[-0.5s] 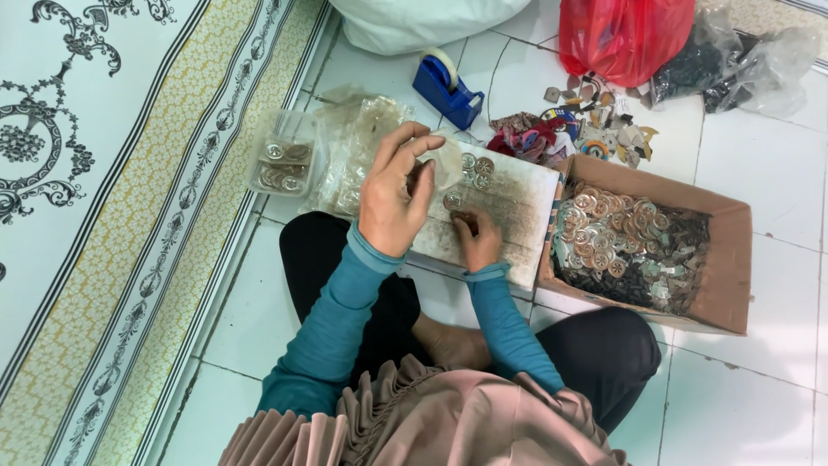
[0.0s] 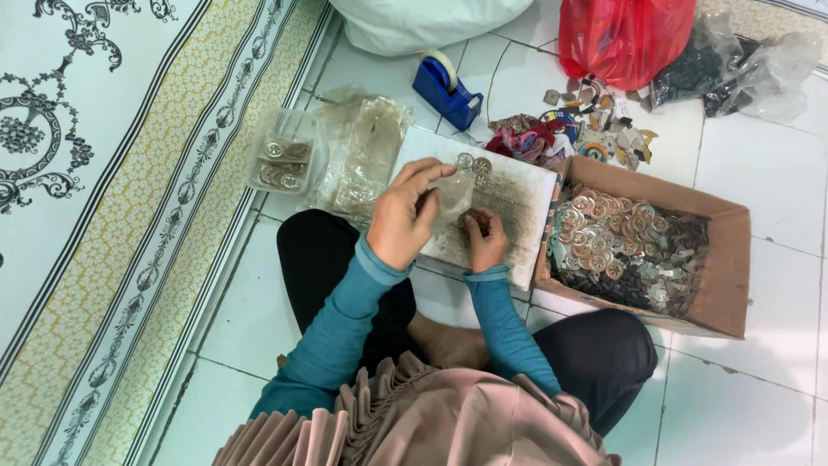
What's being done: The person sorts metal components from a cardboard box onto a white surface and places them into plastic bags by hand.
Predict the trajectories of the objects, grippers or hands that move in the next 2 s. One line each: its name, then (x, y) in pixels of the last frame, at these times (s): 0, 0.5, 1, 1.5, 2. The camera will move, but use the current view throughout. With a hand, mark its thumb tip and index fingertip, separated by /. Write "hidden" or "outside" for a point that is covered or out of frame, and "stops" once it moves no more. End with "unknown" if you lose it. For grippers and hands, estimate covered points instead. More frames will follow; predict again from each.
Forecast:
small clear plastic bag: (453, 193) (451, 194) (453, 180) (439, 176) (441, 188)
round metal emblem: (477, 205) (503, 207) (454, 180) hidden hidden
left hand: (431, 193)/(451, 169) (431, 192)/(445, 194) (443, 194)/(454, 159) (411, 184)/(436, 141) (415, 195)/(439, 157)
right hand: (470, 214)/(477, 207) (507, 204)/(513, 201) (462, 180)/(464, 163) (469, 205)/(473, 191) (451, 202)/(460, 191)

